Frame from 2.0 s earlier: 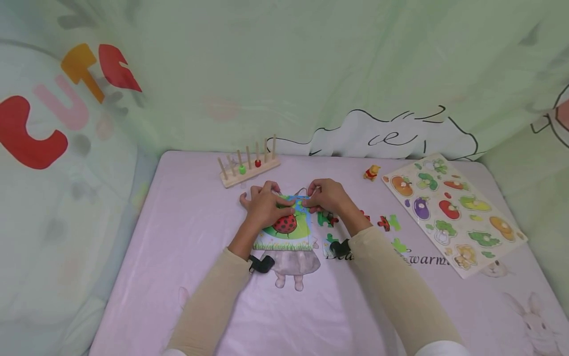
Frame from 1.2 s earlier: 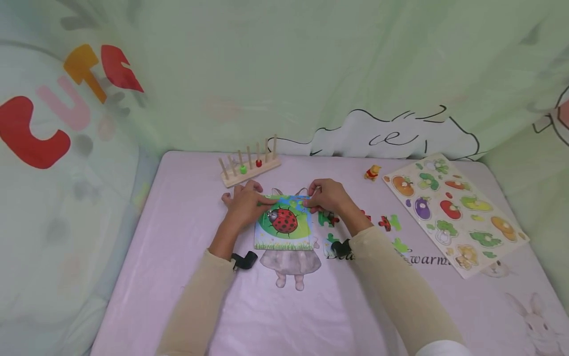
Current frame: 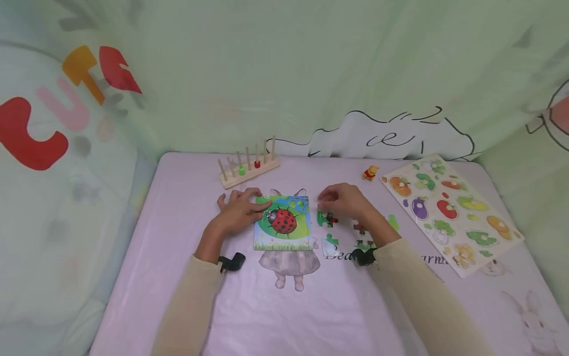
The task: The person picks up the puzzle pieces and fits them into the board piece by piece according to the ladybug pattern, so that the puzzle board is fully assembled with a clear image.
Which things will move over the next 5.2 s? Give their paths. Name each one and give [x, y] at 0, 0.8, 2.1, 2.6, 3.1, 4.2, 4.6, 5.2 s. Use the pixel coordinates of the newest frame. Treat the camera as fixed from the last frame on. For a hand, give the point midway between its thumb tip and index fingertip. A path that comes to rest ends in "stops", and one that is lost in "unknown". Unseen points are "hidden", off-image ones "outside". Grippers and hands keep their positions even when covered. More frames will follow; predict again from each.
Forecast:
green ladybug-head puzzle piece: [326, 219] [325, 218] [309, 212] [291, 214] [281, 214] [277, 214] stops
right hand: [332, 203] [342, 218] [324, 208] [314, 211] [304, 214] [298, 216] [297, 210] [293, 208]

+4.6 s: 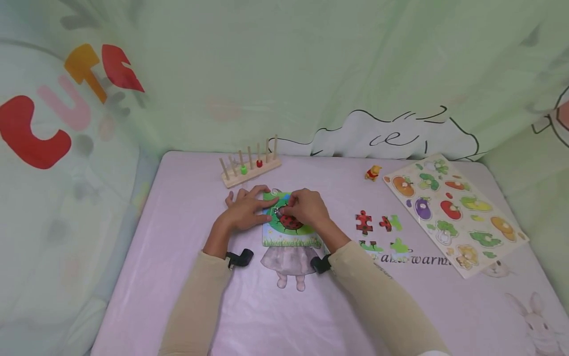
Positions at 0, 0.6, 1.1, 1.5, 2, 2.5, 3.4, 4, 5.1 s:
right hand: [299, 210] [295, 207] [291, 207] [292, 207] [293, 209] [293, 209] [314, 207] [348, 205] [376, 218]

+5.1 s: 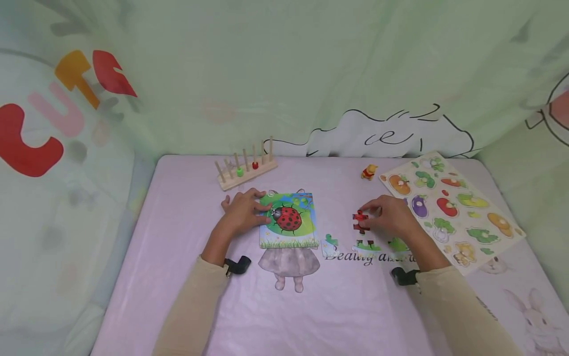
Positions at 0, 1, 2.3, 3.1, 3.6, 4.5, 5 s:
red spotted puzzle piece: [361, 222] [360, 221] [343, 213] [309, 207] [292, 214] [287, 217] [286, 217]
right hand: [373, 217] [372, 218] [354, 204] [325, 204] [313, 212] [307, 214] [305, 216]

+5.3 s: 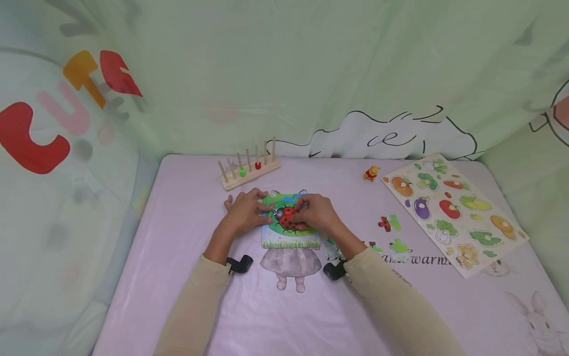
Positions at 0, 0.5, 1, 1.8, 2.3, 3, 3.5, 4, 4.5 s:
right hand: [307, 215] [309, 215] [315, 213] [314, 213] [315, 212] [315, 212] [315, 212] [316, 211] [333, 210]

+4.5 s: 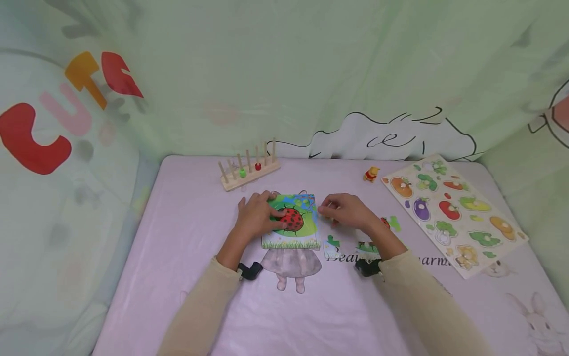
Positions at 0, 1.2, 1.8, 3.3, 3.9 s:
red and light green puzzle piece: [390, 223] [387, 225] [387, 223] [387, 224] [377, 224]
right hand: [333, 211] [390, 215] [397, 222] [397, 223] [385, 217]

